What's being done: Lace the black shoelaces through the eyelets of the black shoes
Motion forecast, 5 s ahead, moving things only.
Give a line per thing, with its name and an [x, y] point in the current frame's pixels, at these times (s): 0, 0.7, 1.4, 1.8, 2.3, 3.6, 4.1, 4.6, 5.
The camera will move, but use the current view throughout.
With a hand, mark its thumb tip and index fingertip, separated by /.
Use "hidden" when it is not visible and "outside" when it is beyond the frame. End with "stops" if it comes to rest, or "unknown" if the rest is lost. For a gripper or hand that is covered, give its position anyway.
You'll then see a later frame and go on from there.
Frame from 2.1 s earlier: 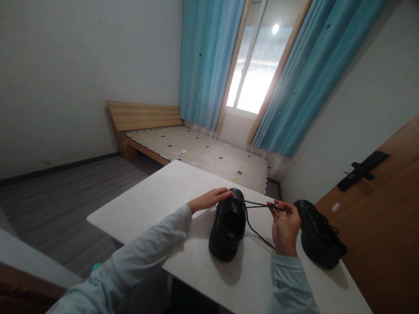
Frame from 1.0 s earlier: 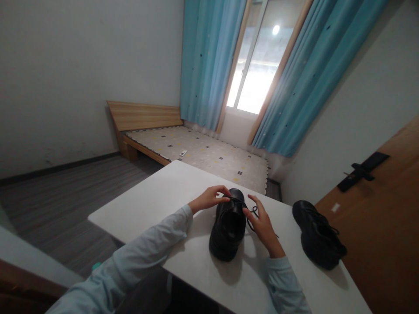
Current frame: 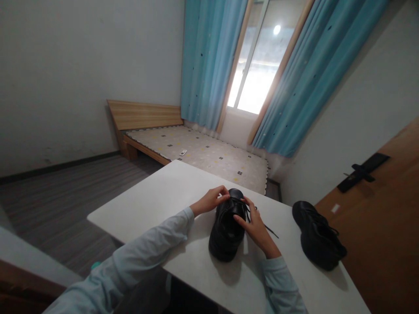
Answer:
black shoelace: [245, 204] [240, 201] [237, 200] [234, 198] [228, 196] [234, 198] [228, 195] [228, 191] [237, 201]
left hand: [230, 197]/[228, 198] [233, 202]/[228, 195] [230, 198]/[229, 196] [225, 199]/[227, 197] [216, 191]/[222, 187] [228, 199]/[224, 198] [224, 194]/[222, 195] [227, 191]/[223, 192] [232, 204]/[228, 202]
right hand: [235, 215]/[243, 197] [236, 215]/[243, 198] [236, 215]/[244, 198] [236, 215]/[244, 198] [236, 214]/[244, 198] [237, 215]/[247, 197] [237, 215]/[246, 197] [237, 214]/[245, 197] [245, 210]/[244, 197]

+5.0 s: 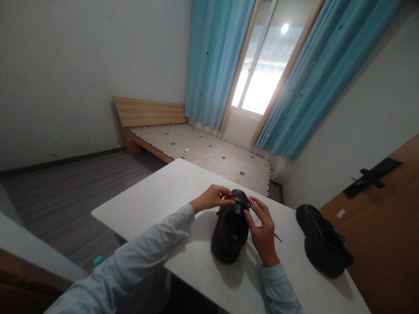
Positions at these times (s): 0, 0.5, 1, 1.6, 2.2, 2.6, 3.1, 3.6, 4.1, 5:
black shoelace: [242, 201] [239, 203] [240, 204] [255, 204] [263, 207] [252, 210] [252, 210] [248, 206] [242, 200] [236, 190]
left hand: [236, 204]/[230, 202] [236, 211]/[233, 207] [237, 213]/[236, 208] [230, 185]/[231, 192] [230, 197]/[230, 196] [229, 199]/[228, 199] [229, 199]/[229, 198] [229, 198]/[229, 198] [229, 194]/[227, 195] [231, 189]/[227, 189]
right hand: [249, 211]/[248, 197] [242, 213]/[239, 199] [243, 213]/[237, 207] [261, 205]/[262, 203] [276, 207]/[277, 206] [259, 206]/[267, 196] [240, 212]/[247, 199] [240, 212]/[247, 199] [240, 212]/[245, 199] [240, 212]/[245, 206]

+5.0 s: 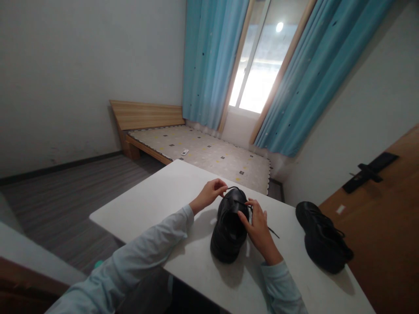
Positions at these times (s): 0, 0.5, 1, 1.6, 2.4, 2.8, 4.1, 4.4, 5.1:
black shoelace: [234, 189] [229, 196] [222, 193] [222, 187] [210, 186] [213, 193] [220, 196] [217, 196] [212, 195]
left hand: [229, 188]/[226, 189] [223, 201]/[225, 198] [214, 187]/[216, 188] [211, 172]/[208, 174] [198, 162]/[195, 164] [217, 179]/[221, 176] [221, 198]/[219, 196] [214, 196]/[212, 194] [209, 194]/[205, 188]

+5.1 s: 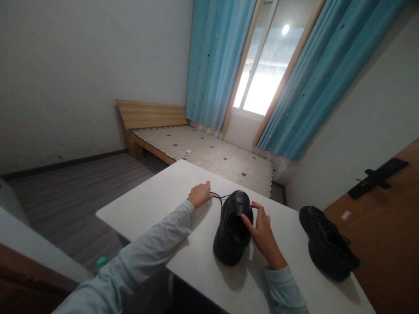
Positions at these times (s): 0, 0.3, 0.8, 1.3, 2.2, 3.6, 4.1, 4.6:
black shoelace: [215, 195] [217, 197] [221, 192] [216, 194] [189, 174] [185, 174] stops
left hand: [211, 194]/[208, 189] [212, 198]/[211, 196] [220, 188]/[220, 189] [220, 187]/[215, 188] [196, 175]/[195, 173] [244, 235]/[242, 238] [243, 233]/[242, 232] [245, 233]/[242, 231]

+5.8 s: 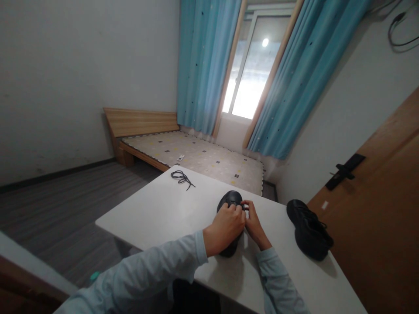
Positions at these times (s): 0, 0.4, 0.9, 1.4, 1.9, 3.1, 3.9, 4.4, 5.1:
black leather shoe: [230, 223] [230, 223] [228, 223] [226, 223] [226, 223] [216, 228] [216, 228] [219, 229] [220, 225]
gray insole: hidden hidden [238, 211] [234, 223] [239, 215] [276, 264] [227, 266] [195, 196] [172, 182]
left hand: [242, 219]/[240, 218] [238, 219]/[238, 216] [234, 210]/[236, 209] [229, 212]/[231, 208] [227, 212]/[234, 206] [240, 220]/[238, 238] [225, 229]/[219, 235] [194, 177]/[192, 181] [169, 171]/[172, 171]
right hand: [241, 214]/[241, 205] [239, 211]/[242, 204] [244, 207]/[241, 207] [237, 224]/[235, 222] [248, 216]/[247, 217] [317, 271]/[310, 278] [247, 208]/[246, 204] [237, 213]/[233, 204] [237, 212]/[233, 203]

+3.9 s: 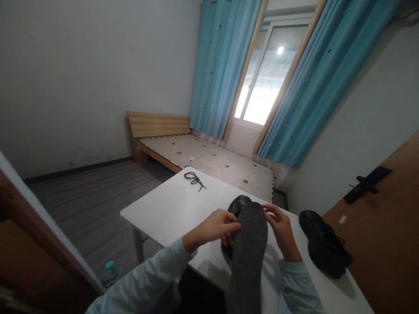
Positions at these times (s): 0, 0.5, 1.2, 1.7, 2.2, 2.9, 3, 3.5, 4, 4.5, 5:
black leather shoe: [233, 227] [239, 226] [240, 223] [241, 223] [242, 223] [241, 224] [242, 224] [243, 223] [241, 218] [228, 200] [199, 175]
gray insole: [249, 257] [213, 196] [189, 182] [187, 181] [190, 181] [188, 182] [188, 182] [188, 182] [188, 182] [188, 182] hidden
left hand: [244, 228]/[237, 233] [212, 179]/[210, 183] [187, 172]/[189, 172] [184, 174]/[186, 170] [192, 171]/[193, 167] [250, 238]/[249, 226] [248, 253]/[249, 235] [244, 251]/[244, 238] [239, 236]/[238, 230] [221, 212]/[224, 208] [193, 183]/[196, 181]
right hand: [262, 212]/[261, 208] [251, 216]/[248, 207] [251, 215]/[247, 206] [251, 215]/[247, 206] [251, 215]/[247, 205] [251, 214]/[248, 205] [252, 215]/[248, 205] [259, 209]/[254, 204] [258, 212]/[255, 207] [255, 216]/[251, 212] [251, 219]/[247, 216]

